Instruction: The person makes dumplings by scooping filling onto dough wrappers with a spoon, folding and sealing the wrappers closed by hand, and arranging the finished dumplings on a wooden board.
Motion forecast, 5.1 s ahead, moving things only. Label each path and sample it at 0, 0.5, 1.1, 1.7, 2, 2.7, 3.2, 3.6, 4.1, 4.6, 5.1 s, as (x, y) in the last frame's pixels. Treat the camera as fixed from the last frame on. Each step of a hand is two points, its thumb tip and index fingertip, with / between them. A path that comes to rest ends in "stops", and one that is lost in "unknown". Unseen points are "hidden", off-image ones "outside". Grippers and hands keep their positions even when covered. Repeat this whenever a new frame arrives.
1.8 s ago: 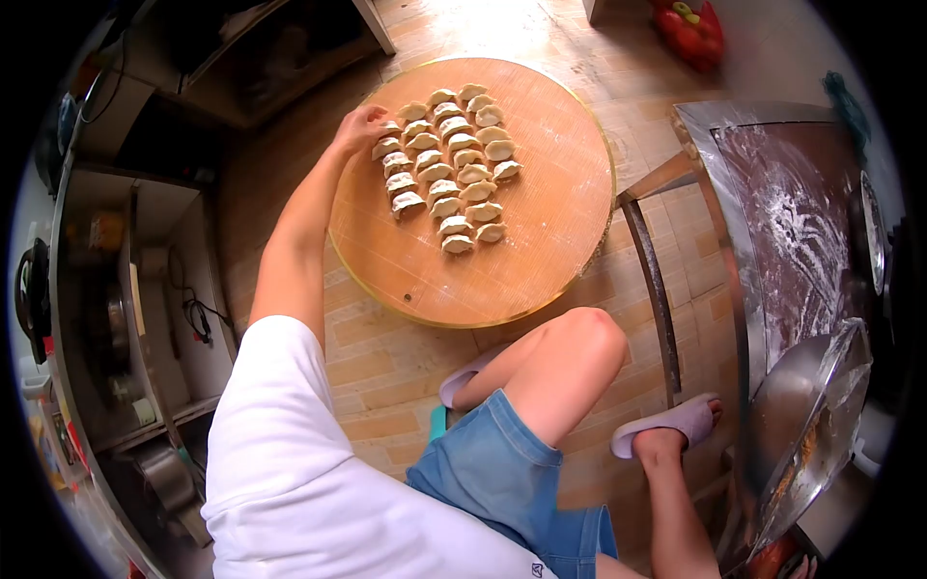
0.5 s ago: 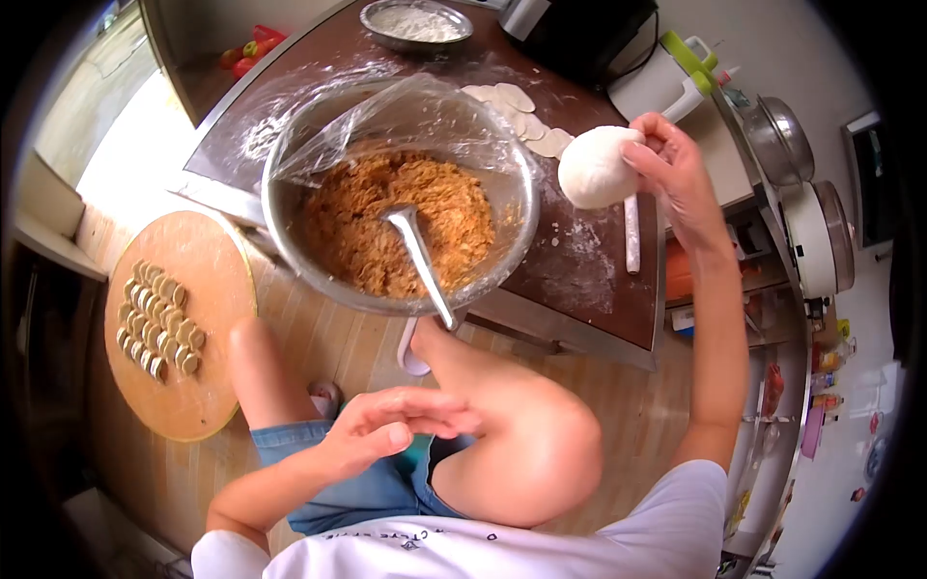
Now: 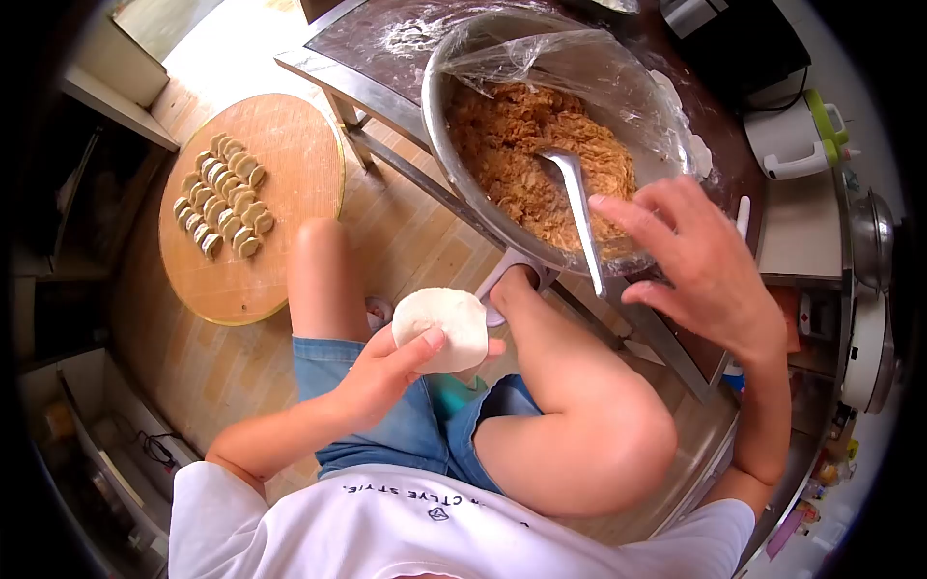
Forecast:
round dough wrapper / dumpling: (440, 330) (472, 316) (448, 299) (521, 344) (523, 350) (445, 318) (451, 297) (462, 282) (444, 281) (443, 309) (434, 304)
metal spoon: (578, 207) (562, 107) (561, 188) (607, 265) (641, 324) (602, 239) (632, 225) (534, 311) (625, 258) (581, 319) (572, 296)
left hand: (438, 328)/(474, 311) (465, 298)/(495, 296) (409, 273)/(461, 263) (491, 307)/(556, 267) (440, 306)/(539, 282) (426, 289)/(479, 283) (368, 266)/(477, 238) (411, 243)/(493, 226) (387, 250)/(466, 222) (366, 246)/(481, 246) (349, 241)/(459, 244)
right hand: (627, 266)/(617, 212) (579, 107)/(564, 91) (620, 167)/(581, 177) (614, 295)/(630, 234) (557, 362)/(582, 322) (620, 277)/(628, 228) (804, 257)/(734, 229) (606, 414)/(599, 388) (810, 376)/(760, 292) (786, 400)/(730, 327) (767, 343)/(713, 290)

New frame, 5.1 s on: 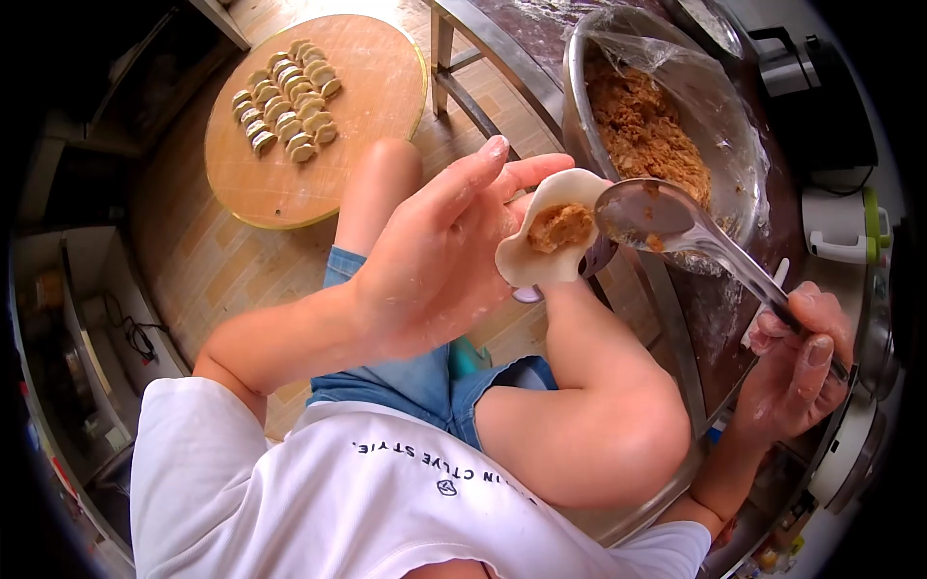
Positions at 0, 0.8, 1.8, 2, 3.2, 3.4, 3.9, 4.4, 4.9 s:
round dough wrapper / dumpling: (555, 229) (563, 212) (527, 326) (529, 340) (576, 326) (583, 335) (581, 334) (583, 349) (573, 354)
metal spoon: (713, 246) (726, 255) (650, 241) stops
left hand: (495, 136)/(591, 183) (495, 135)/(605, 163) (464, 228)/(579, 291) (466, 269)/(577, 306) (545, 364)/(574, 280) (541, 350)/(579, 303) (543, 341)/(584, 302) (553, 354)/(595, 323) (538, 362)/(589, 328)
right hand: (829, 338)/(793, 289) (841, 393)/(812, 342) (526, 401)/(553, 377) (525, 383)/(538, 384) (554, 410)/(658, 359) (554, 384)/(623, 340) (599, 354)/(629, 350) (592, 357)/(634, 343) (591, 364)/(633, 352)

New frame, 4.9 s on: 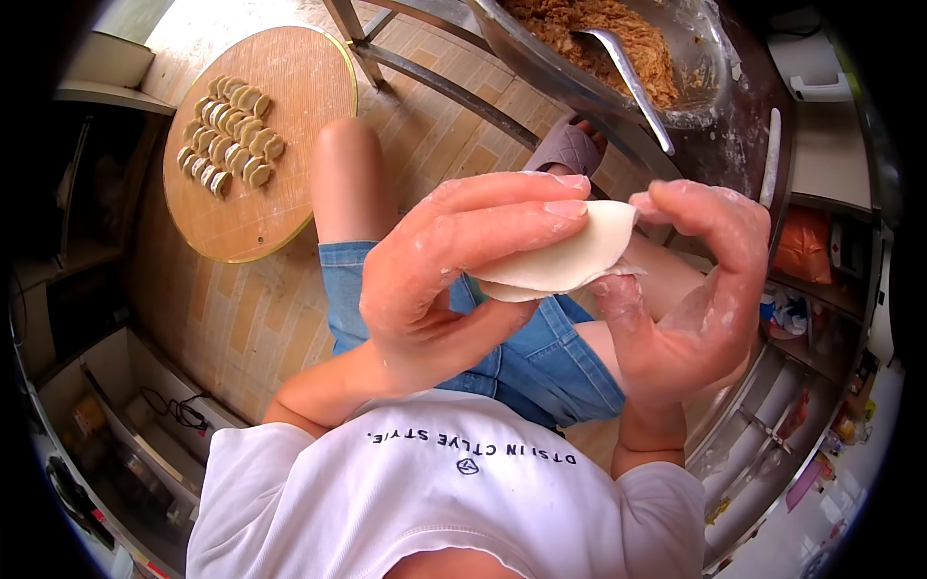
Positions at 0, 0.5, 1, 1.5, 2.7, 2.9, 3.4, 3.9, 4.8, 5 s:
round dough wrapper / dumpling: (568, 252) (556, 240) (541, 249) (528, 229) (544, 283) (550, 252) (567, 278) (568, 311) (514, 257) (532, 247)
left hand: (536, 277)/(569, 211) (517, 269)/(536, 179) (505, 281)/(542, 194) (530, 291)/(522, 148) (540, 300)/(567, 231) (502, 269)/(485, 180) (528, 284)/(529, 229) (541, 305)/(564, 234) (531, 302)/(551, 182) (534, 317)/(543, 161)
right hand: (595, 257)/(639, 225) (572, 256)/(623, 219) (556, 269)/(608, 239) (529, 281)/(605, 227) (545, 298)/(609, 252) (533, 314)/(612, 260) (495, 330)/(609, 258) (510, 366)/(595, 271) (512, 293)/(523, 229) (531, 266)/(538, 210)

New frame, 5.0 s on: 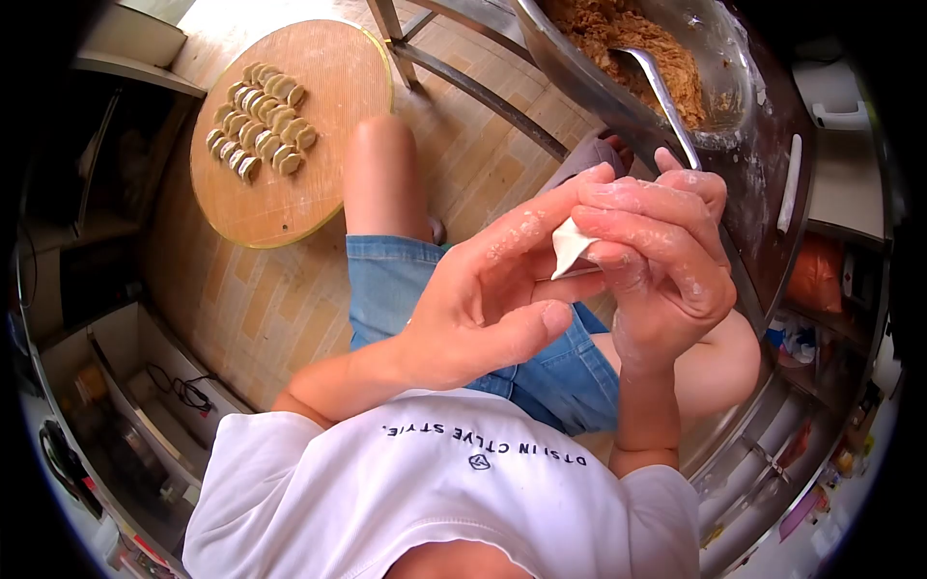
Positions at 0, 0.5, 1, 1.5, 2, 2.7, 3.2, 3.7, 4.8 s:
round dough wrapper / dumpling: (574, 245) (589, 247) (599, 249) (605, 265) (593, 292) (572, 297) (576, 289) (581, 280) (572, 246)
left hand: (575, 307)/(586, 169) (550, 220)/(597, 188) (553, 243)/(601, 192) (559, 257)/(597, 193) (536, 229)/(603, 238) (484, 164)/(592, 267) (503, 169)/(596, 263) (482, 164)/(609, 233) (486, 194)/(607, 206)
right hand: (573, 262)/(580, 212) (595, 260)/(592, 208) (644, 266)/(632, 211) (640, 285)/(652, 229) (605, 332)/(619, 269) (551, 338)/(551, 316) (559, 349)/(549, 330) (554, 310)/(556, 253) (598, 278)/(604, 174)

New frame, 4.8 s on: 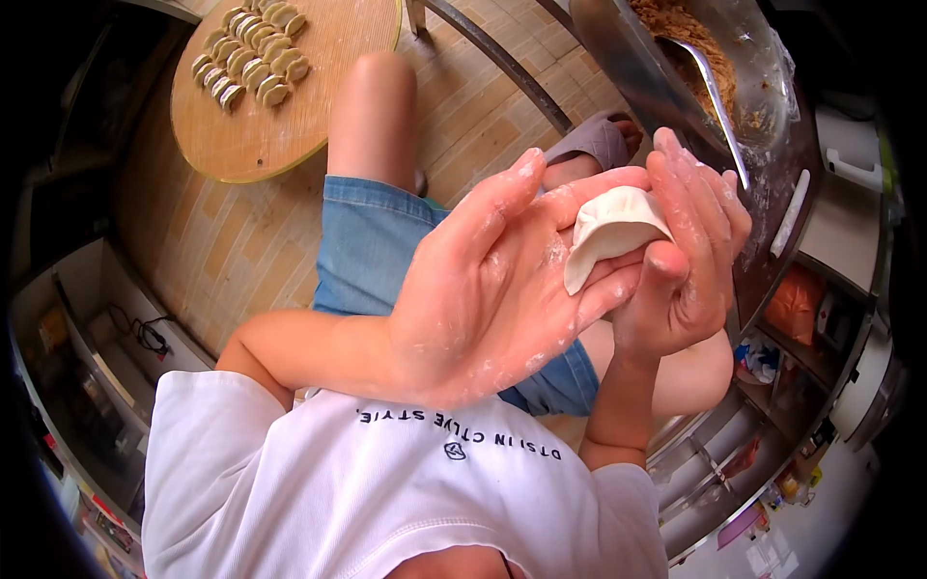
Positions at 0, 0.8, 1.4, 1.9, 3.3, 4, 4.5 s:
round dough wrapper / dumpling: (614, 229) (618, 280) (609, 282) (605, 248) outside outside (206, 15)
left hand: (524, 146)/(655, 193) (523, 102)/(646, 248) (527, 116)/(637, 276) (504, 115)/(641, 210) unknown
right hand: (648, 274)/(658, 157) (596, 340)/(607, 275) (585, 355)/(581, 309) (606, 261)/(615, 218) (862, 415)/(893, 333) (874, 263)/(859, 231) (844, 206)/(826, 191)

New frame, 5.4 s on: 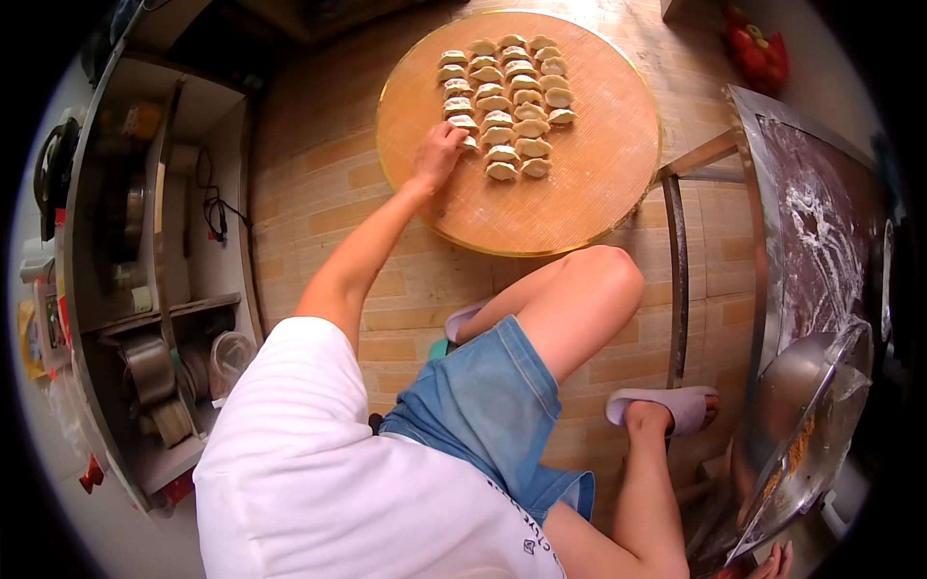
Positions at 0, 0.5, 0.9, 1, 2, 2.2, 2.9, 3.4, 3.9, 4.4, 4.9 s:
metal spoon: (766, 505) (766, 505) (766, 505) (766, 505) (766, 505) (766, 505) (817, 486) (790, 480) (793, 453) (788, 453) (783, 454)
round dough wrapper: hidden (814, 469) (814, 469) (814, 465) hidden outside (676, 474) (683, 470) (732, 493) stops
left hand: (463, 148)/(466, 134) (629, 423)/(656, 388) (647, 470)/(669, 441) (650, 462)/(672, 432) (773, 561)/(754, 569) (763, 534)/(770, 514) (687, 458)/(693, 455) (693, 455)/(695, 448) (738, 476)/(744, 456) (739, 486)/(745, 458) (736, 484)/(745, 459)
right hand: (783, 553)/(784, 543) (794, 529)/(787, 526) (817, 464)/(818, 465) (814, 455)/(808, 465) unknown

